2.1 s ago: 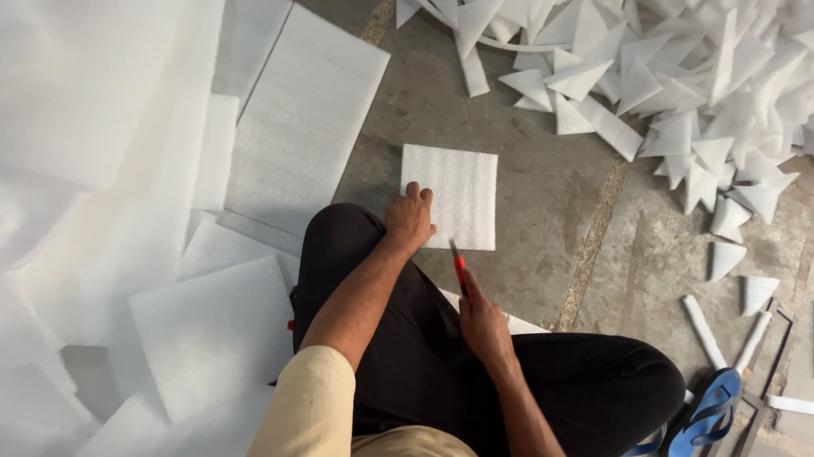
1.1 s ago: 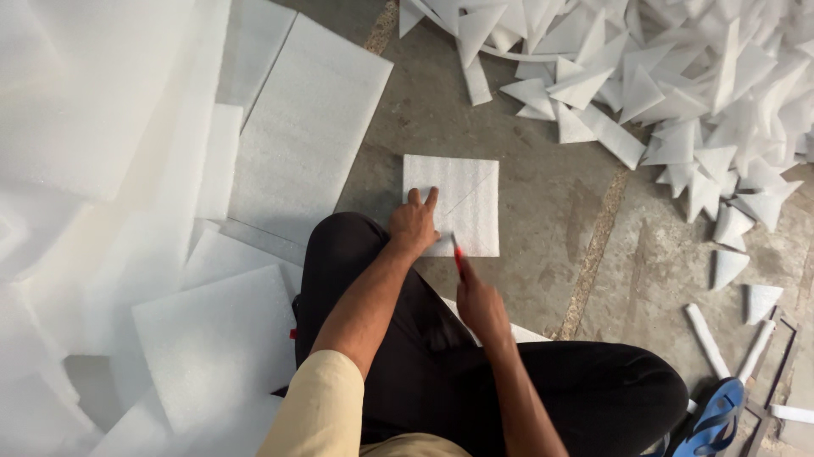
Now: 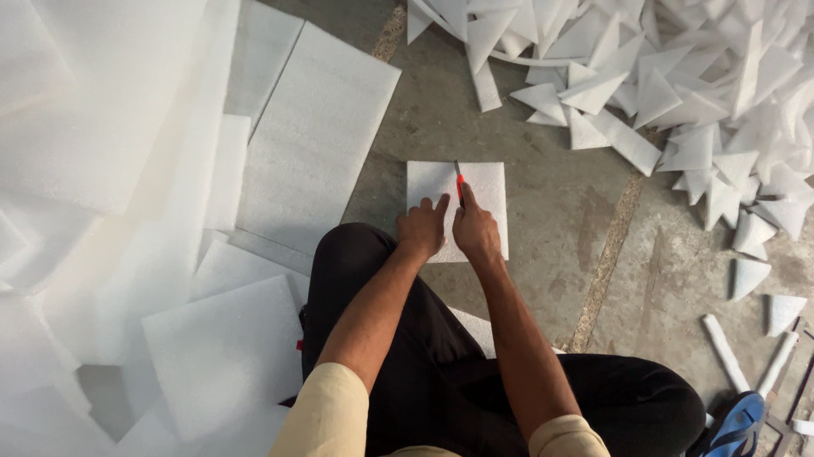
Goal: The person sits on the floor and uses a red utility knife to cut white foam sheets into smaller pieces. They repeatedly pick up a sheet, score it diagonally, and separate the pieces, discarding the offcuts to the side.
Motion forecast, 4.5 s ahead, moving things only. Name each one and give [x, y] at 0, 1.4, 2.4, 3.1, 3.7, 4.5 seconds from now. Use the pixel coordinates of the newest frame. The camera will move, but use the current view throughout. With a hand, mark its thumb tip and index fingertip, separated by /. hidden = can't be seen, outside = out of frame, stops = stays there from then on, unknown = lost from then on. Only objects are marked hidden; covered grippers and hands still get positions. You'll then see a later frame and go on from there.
red utility knife: [460, 189] [532, 280] [509, 297] [507, 302] [536, 298] [466, 314]
white foam square: [458, 211] [480, 268] [461, 286] [472, 298] [500, 306] hidden
left hand: [442, 237]/[445, 193] [472, 256]/[461, 238] [458, 260]/[462, 241] [461, 306]/[471, 278] [500, 321]/[506, 274] [136, 172]/[96, 220]
right hand: [462, 208]/[468, 180] [503, 279]/[498, 283] [468, 296]/[469, 290] [476, 309]/[493, 278] [525, 279]/[519, 286] [456, 304]/[479, 285]

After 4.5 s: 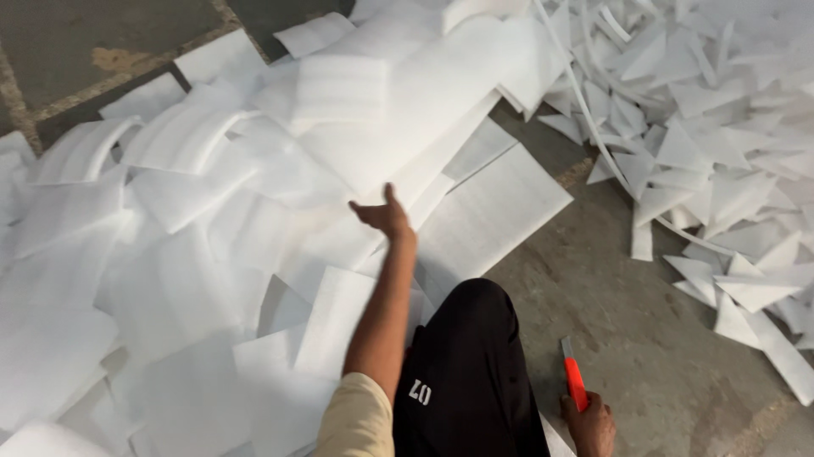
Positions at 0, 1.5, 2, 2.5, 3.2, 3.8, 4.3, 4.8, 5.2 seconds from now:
red utility knife: [575, 380] hidden [600, 391] stops
large white foam sheet: [407, 108] outside [691, 212] [630, 144] outside outside outside hidden hidden
white foam square: hidden hidden hidden hidden hidden hidden hidden [716, 336] [471, 196]
folded white foam piece: hidden hidden hidden hidden hidden [604, 228] [418, 166] stops
left hand: [387, 182]/[348, 201] [660, 180]/[637, 183] outside outside/[794, 44] outside [771, 158]/[725, 146] [790, 362]/outside [540, 243]/[556, 237] [449, 304]/[449, 294]
right hand: [559, 387]/[586, 382] [712, 451]/[705, 426] outside outside outside outside outside [743, 398]/[732, 386] [494, 302]/[528, 260]

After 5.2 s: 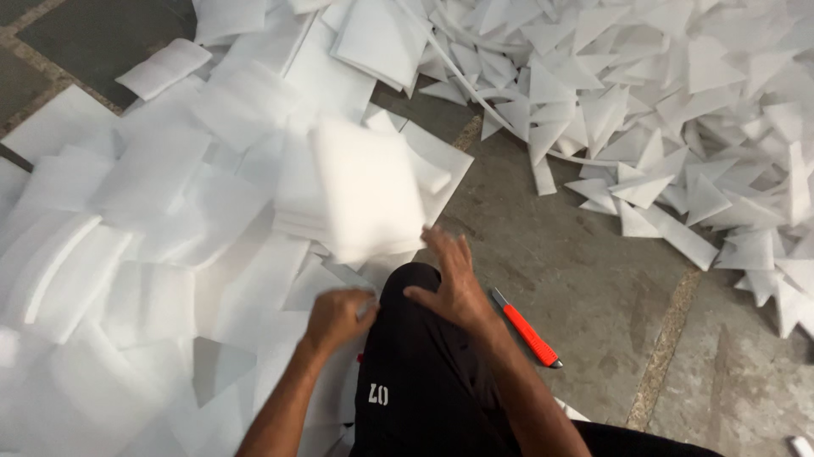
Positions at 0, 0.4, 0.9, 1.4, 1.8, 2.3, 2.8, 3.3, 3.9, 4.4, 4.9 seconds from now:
red utility knife: [529, 331] [512, 322] [539, 310] [660, 329] [656, 339] [769, 398] [650, 331] [535, 286] [525, 227] [521, 224] [527, 338]
white foam square: [369, 190] [361, 198] [382, 184] [550, 335] [540, 312] [522, 281] [524, 282] [522, 273] [521, 271] stops
left hand: [378, 304]/[375, 294] [359, 211]/[326, 179] [351, 183]/[339, 174] [513, 283]/[502, 297] [527, 280]/[515, 276] [485, 260]/[480, 257] [509, 291]/[515, 254] [495, 294]/[503, 253] [495, 285]/[504, 250] [494, 283]/[503, 249] [498, 291]/[507, 249]
right hand: [418, 289]/[437, 239] [513, 342]/[526, 314] [533, 321]/[545, 313] [633, 333]/[612, 333] [625, 328]/[639, 322] [733, 360]/[730, 369] [628, 336]/[654, 332] [530, 315]/[545, 285] [522, 249]/[530, 224] [524, 239]/[526, 219] [532, 369]/[532, 338]

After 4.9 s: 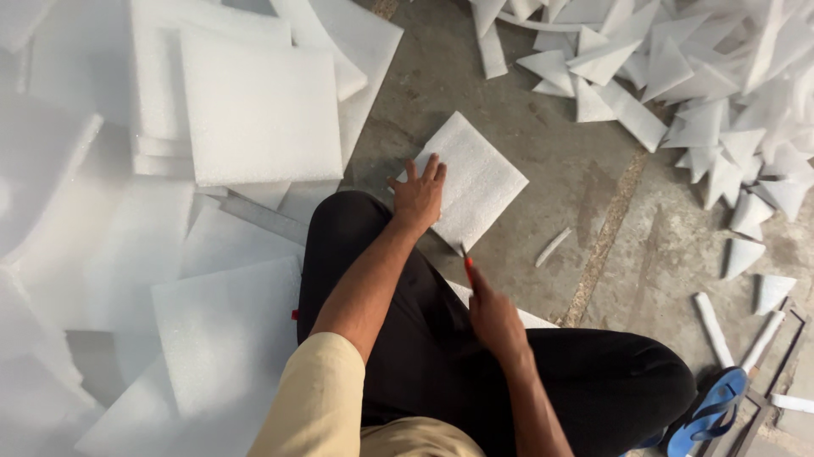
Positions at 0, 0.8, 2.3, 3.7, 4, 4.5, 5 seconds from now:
red utility knife: [469, 268] [465, 160] [468, 181] [464, 195] [461, 156] [462, 203] [512, 234]
white foam square: [459, 183] [458, 181] [461, 185] [453, 179] [453, 179] [453, 177] [471, 217]
left hand: [436, 215]/[442, 164] [439, 220]/[440, 162] [445, 219]/[439, 166] [438, 211]/[442, 161] [439, 211]/[441, 162] [434, 197]/[441, 156] [446, 225]/[460, 211]
right hand: [475, 297]/[474, 264] [464, 187]/[472, 154] [468, 205]/[477, 174] [464, 219]/[471, 188] [460, 178]/[466, 146] [467, 221]/[465, 196] [504, 255]/[513, 243]

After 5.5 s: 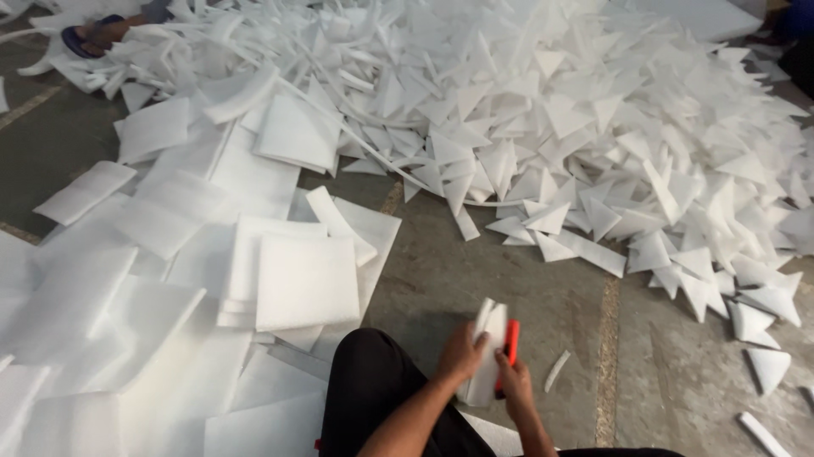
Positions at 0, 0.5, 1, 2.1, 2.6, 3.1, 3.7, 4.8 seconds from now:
red utility knife: [511, 345] [499, 345] [495, 366] [495, 347] [541, 351] [519, 350] [518, 343] [600, 352]
white foam square: [486, 353] [467, 343] [468, 378] [483, 393] hidden hidden hidden hidden
white foam square: [308, 281] [308, 281] [308, 281] [308, 281] [308, 281] [307, 280] [375, 257] [472, 321]
left hand: [489, 335]/[478, 323] [459, 326]/[459, 315] [466, 356]/[467, 355] [489, 403]/[485, 344] [510, 192]/[514, 142] [353, 319]/[337, 267] [391, 285]/[408, 273] [426, 308]/[418, 309]
right hand: [500, 351]/[492, 353] [478, 357]/[476, 357] [478, 383]/[487, 363] [501, 358]/[495, 361] [541, 354]/[520, 360] [513, 353]/[503, 360] [502, 348]/[497, 348] [577, 346]/[575, 351]

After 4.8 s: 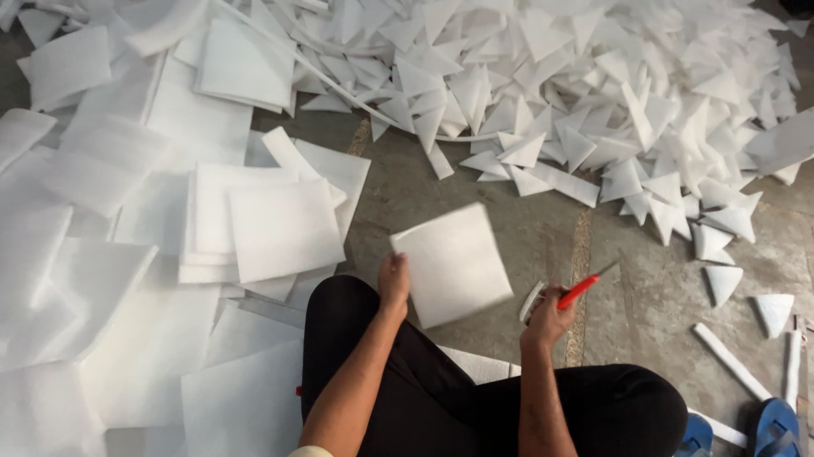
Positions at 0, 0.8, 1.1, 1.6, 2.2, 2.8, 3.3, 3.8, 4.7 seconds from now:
red utility knife: [577, 291] [456, 263] [455, 265] [484, 266] [437, 231] [433, 215] [466, 335] [446, 245] [458, 307]
white foam square: [452, 265] [448, 253] [448, 253] [451, 253] [437, 251] stops
thin foam sliver: hidden hidden [387, 221] [366, 218] stops
left hand: [404, 255]/[396, 256] [407, 252]/[405, 250] [386, 219]/[387, 223] [436, 285]/[432, 249] [424, 285]/[421, 233] [423, 280]/[421, 232] [428, 277]/[425, 243] [428, 281]/[425, 234] [428, 279]/[424, 235]
right hand: [555, 286]/[553, 290] [452, 283]/[459, 269] [450, 281]/[458, 268] [474, 278]/[477, 271] [441, 255]/[443, 227] [439, 231]/[436, 208] [476, 361]/[471, 328] [449, 265]/[450, 239] [465, 325]/[460, 303]

